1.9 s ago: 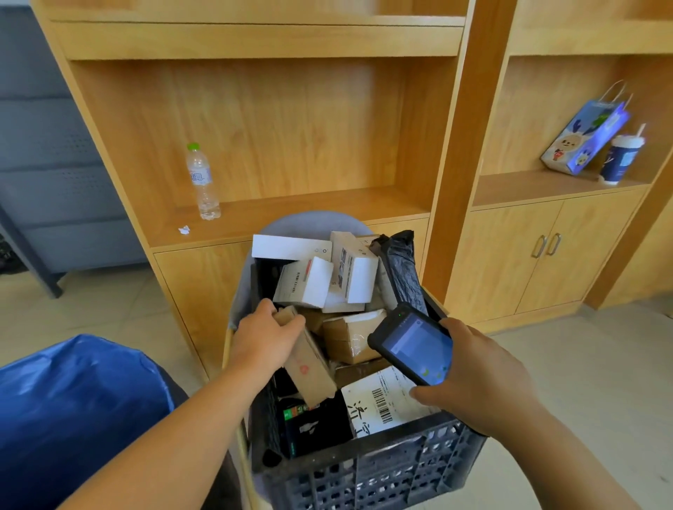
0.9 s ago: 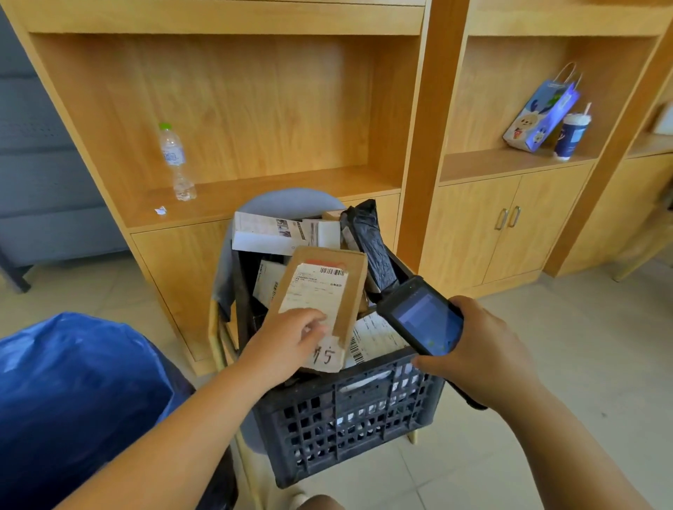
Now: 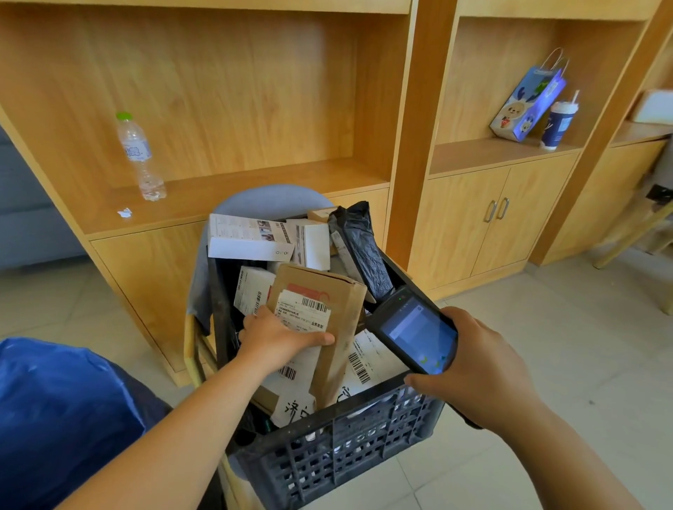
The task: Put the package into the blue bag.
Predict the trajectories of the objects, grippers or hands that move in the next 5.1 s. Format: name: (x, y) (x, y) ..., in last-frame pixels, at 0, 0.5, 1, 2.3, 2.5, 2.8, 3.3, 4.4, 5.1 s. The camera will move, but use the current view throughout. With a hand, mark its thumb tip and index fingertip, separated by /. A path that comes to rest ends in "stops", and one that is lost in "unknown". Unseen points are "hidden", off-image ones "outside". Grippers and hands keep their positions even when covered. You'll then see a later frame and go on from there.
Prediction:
black handheld scanner: (416, 332) (408, 338) (410, 327) (226, 414) (190, 429) (87, 501) (45, 457) (62, 430) (146, 388)
flat brown cardboard box: (307, 336) (301, 334) (311, 276) outside outside outside outside (130, 483) (130, 483)
left hand: (336, 334)/(283, 312) (311, 319)/(277, 298) (287, 276)/(285, 264) outside outside outside outside outside (39, 471)/(40, 474)
right hand: (402, 375)/(431, 310) (394, 380)/(428, 311) (394, 369)/(428, 305) (234, 476)/(246, 374) (190, 499)/(209, 387) outside/(109, 452) (55, 484)/(66, 430) (64, 457)/(68, 404) (136, 449)/(165, 352)

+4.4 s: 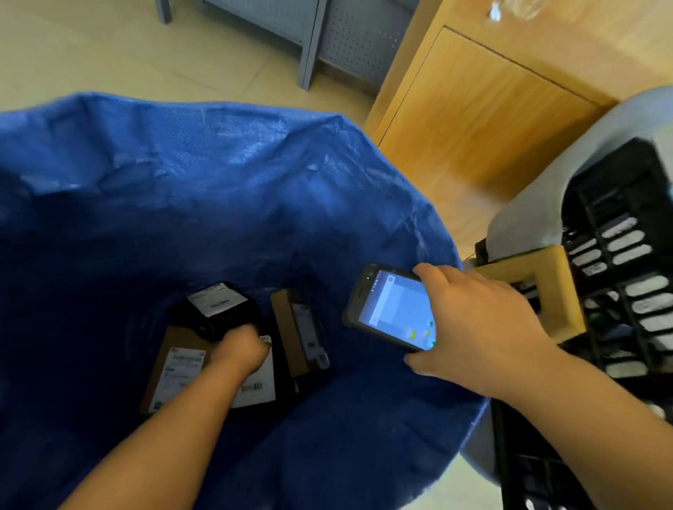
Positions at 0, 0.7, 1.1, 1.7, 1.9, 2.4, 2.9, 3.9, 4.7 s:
black handheld scanner: (394, 308) outside outside outside outside outside outside hidden outside
white box with handwritten label: outside outside outside outside outside outside hidden hidden (147, 453)
left hand: (266, 338)/(256, 339) (522, 449)/(501, 442) outside outside outside outside unknown
right hand: (396, 352)/(406, 275) outside outside outside outside outside outside unknown

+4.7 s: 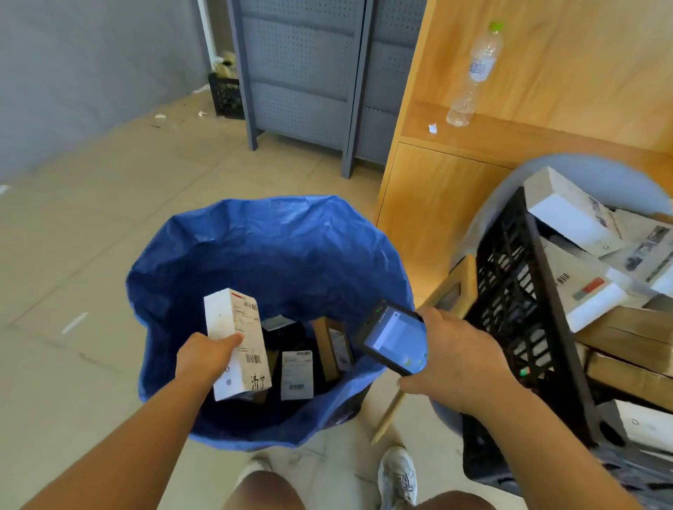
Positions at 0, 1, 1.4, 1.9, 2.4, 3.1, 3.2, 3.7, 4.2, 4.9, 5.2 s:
black handheld scanner: (394, 339) (341, 298) (350, 287) (471, 306) outside outside outside outside outside outside outside
white box with handwritten label: (238, 344) (289, 362) (295, 370) stops
white box with shipping label: (573, 210) (573, 210) (573, 210) (573, 210) (573, 210) (572, 211) (570, 212) (595, 207) outside outside outside
left hand: (239, 334)/(225, 347) (284, 362)/(283, 363) (282, 345)/(277, 349) (328, 318)/(323, 320) (554, 310)/(546, 310) (568, 192)/(529, 205) (564, 194)/(530, 202) (585, 215)/(557, 208) (653, 340)/outside outside outside
right hand: (396, 375)/(413, 325) (341, 316)/(346, 282) (353, 309)/(364, 277) (468, 348)/(495, 293) outside outside outside outside outside outside outside

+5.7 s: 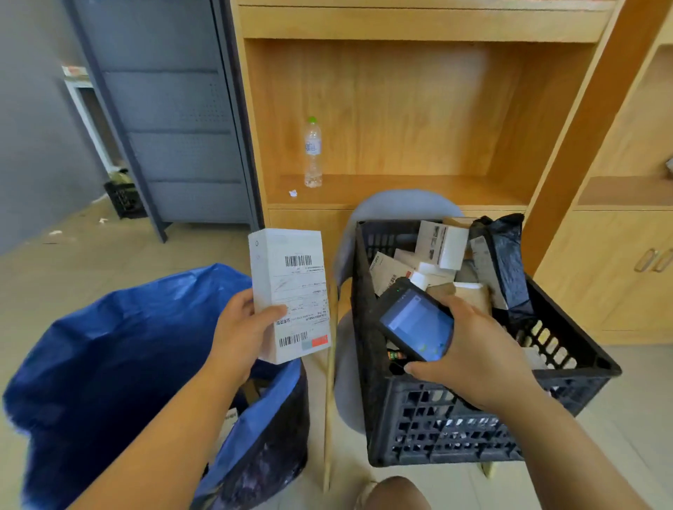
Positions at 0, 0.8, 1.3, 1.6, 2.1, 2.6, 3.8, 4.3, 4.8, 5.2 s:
black handheld scanner: (415, 321) (356, 341) (280, 363) (243, 359) (240, 354) (242, 351) (471, 318) (527, 296) (528, 303) (561, 315)
white box with shipping label: (291, 294) (250, 325) (169, 393) (155, 425) (210, 430) (217, 431) hidden hidden hidden hidden
white box with shipping label: (393, 276) (393, 276) (393, 276) (393, 276) (393, 276) (393, 276) (393, 276) (399, 267) (391, 267) (437, 264)
left hand: (282, 310)/(275, 292) (242, 336)/(228, 316) (167, 391)/(165, 400) (160, 413)/(142, 422) (203, 427)/(199, 433) (206, 434)/(204, 439) (346, 324)/(345, 325) (427, 281)/(427, 260) (421, 284)/(421, 272) (447, 298)/(457, 279)
right hand: (401, 365)/(431, 308) (355, 383)/(373, 322) (280, 397)/(293, 347) (246, 380)/(256, 344) (240, 371)/(246, 339) (241, 369)/(249, 340) (460, 352)/(488, 300) (514, 320)/(542, 297) (516, 324)/(541, 295) (547, 343)/(578, 313)

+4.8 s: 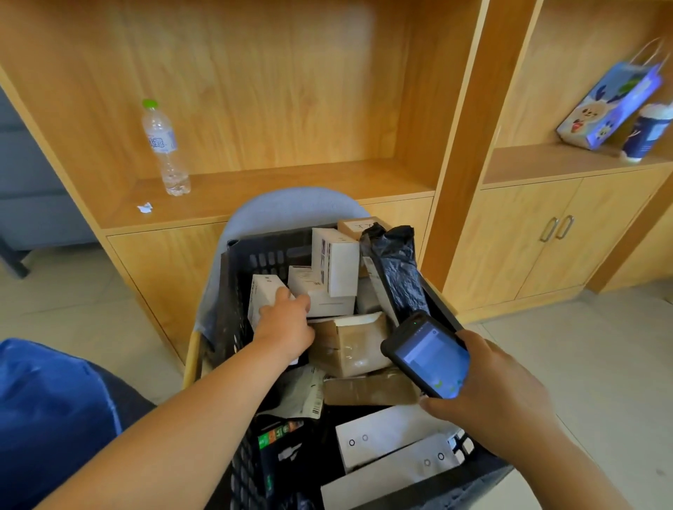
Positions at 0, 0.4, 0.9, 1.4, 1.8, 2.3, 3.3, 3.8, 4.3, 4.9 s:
black handheld scanner: (429, 356) (469, 384) (516, 427) (495, 424) (498, 422) (354, 420) outside outside outside (18, 496)
white box with shipping label: (269, 305) (306, 316) (343, 390) (346, 388) (360, 385) (108, 401) outside outside outside outside
left hand: (308, 324)/(308, 307) (318, 374)/(331, 339) (367, 393)/(374, 366) (371, 387)/(308, 352) (344, 364)/(330, 338) (72, 408)/(53, 378) outside outside outside outside
right hand: (415, 394)/(446, 339) (453, 439)/(490, 374) (501, 489)/(539, 420) (483, 486)/(515, 413) (483, 486)/(522, 407) outside/(387, 385) outside outside outside outside/(30, 476)

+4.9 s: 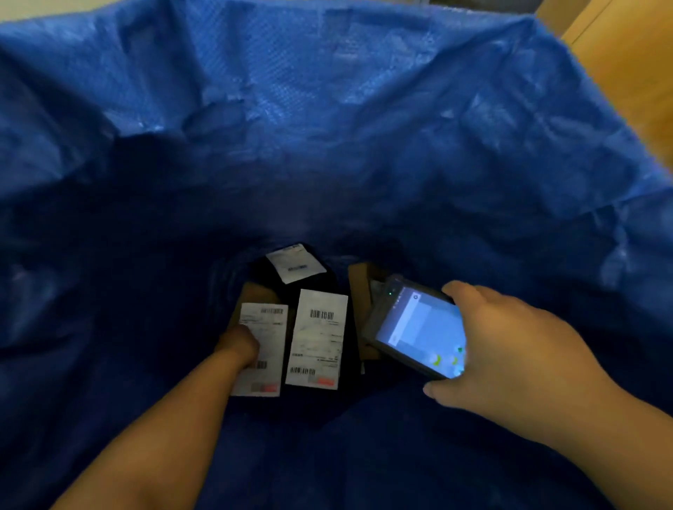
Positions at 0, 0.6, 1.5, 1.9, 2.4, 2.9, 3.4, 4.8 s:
black handheld scanner: (417, 328) (667, 475) hidden hidden hidden hidden hidden hidden
white box with shipping label: (260, 349) (271, 380) stops
left hand: (249, 335)/(251, 339) (289, 344)/(278, 335) unknown
right hand: (412, 385)/(431, 307) outside unknown

